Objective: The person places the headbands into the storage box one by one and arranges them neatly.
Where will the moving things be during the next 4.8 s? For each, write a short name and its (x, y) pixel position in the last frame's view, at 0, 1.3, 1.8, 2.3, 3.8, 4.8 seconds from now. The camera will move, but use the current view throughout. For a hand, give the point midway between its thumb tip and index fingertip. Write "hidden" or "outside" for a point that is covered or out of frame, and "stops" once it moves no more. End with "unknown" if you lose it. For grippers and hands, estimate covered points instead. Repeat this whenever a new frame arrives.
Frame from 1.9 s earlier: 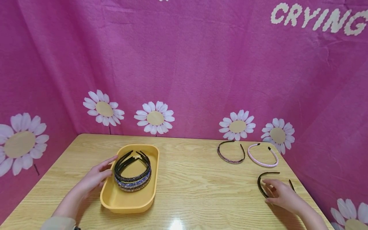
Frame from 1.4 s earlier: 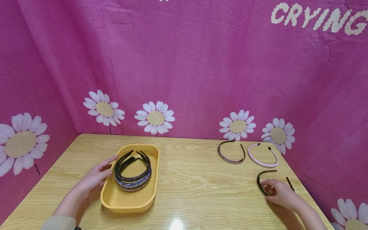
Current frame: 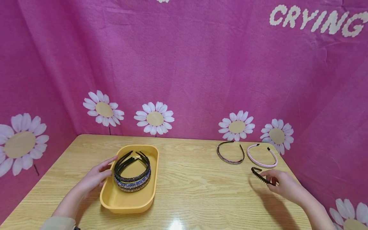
black beaded headband: (263, 177) (253, 157) (244, 146) (234, 134) (179, 125) (142, 144)
right hand: (263, 177) (255, 158) (246, 149) (239, 140) (192, 130) (156, 147)

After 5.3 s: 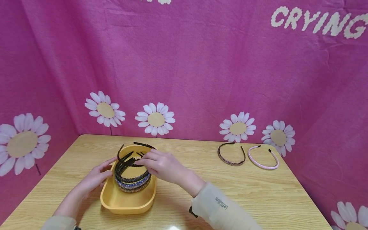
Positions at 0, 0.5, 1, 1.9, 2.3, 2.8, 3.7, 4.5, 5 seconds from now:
black beaded headband: (133, 160) (130, 168) (130, 171) (129, 173) (129, 173) (132, 176) stops
right hand: (145, 161) (140, 169) (136, 170) (135, 175) (134, 176) (138, 172) (161, 158) (203, 151) (220, 151)

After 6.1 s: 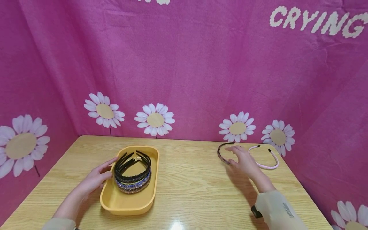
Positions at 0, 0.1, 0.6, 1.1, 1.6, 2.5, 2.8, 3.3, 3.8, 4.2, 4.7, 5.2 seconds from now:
purple rhinestone headband: (224, 159) (224, 159) (224, 159) (227, 160) (226, 160) (226, 155) (226, 152) (224, 148) (221, 144) (219, 142) (207, 141) (191, 142)
right hand: (228, 153) (228, 153) (230, 157) (229, 160) (228, 160) (229, 154) (229, 152) (228, 148) (226, 145) (223, 143) (217, 143) (203, 146)

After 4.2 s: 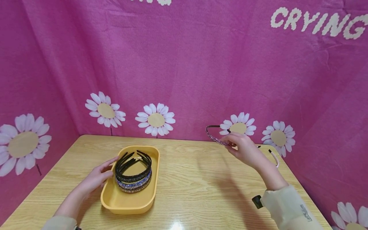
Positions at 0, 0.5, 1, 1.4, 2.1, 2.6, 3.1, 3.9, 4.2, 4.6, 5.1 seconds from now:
purple rhinestone headband: (220, 140) (210, 139) (195, 141) (181, 146) (156, 154) (144, 158) (135, 164) (131, 167) (130, 168) (129, 171) (129, 173)
right hand: (224, 143) (217, 143) (203, 146) (190, 150) (168, 157) (155, 160) (145, 165) (140, 167) (139, 168) (139, 170) (139, 173)

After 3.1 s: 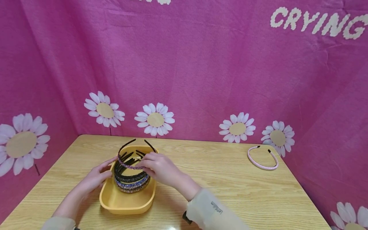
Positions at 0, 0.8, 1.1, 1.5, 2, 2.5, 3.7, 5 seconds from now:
purple rhinestone headband: (135, 164) (130, 167) (130, 168) (129, 171) (128, 173) (128, 174) (132, 173) (132, 173)
right hand: (144, 165) (139, 167) (138, 168) (138, 170) (138, 173) (138, 173) (146, 166) (196, 154)

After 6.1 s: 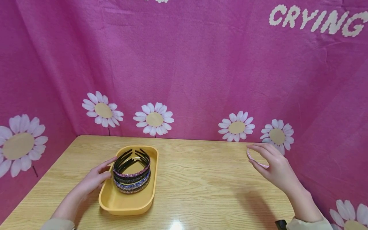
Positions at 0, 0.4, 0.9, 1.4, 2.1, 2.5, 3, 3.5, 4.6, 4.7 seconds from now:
light pink headband: (258, 163) (258, 163) (258, 163) (258, 163) (256, 162) (255, 163) (254, 162) (252, 158) (247, 148) (246, 147)
right hand: (248, 151) (252, 152) (255, 156) (257, 158) (256, 162) (255, 162) (254, 162) (255, 158) (253, 148) (252, 147)

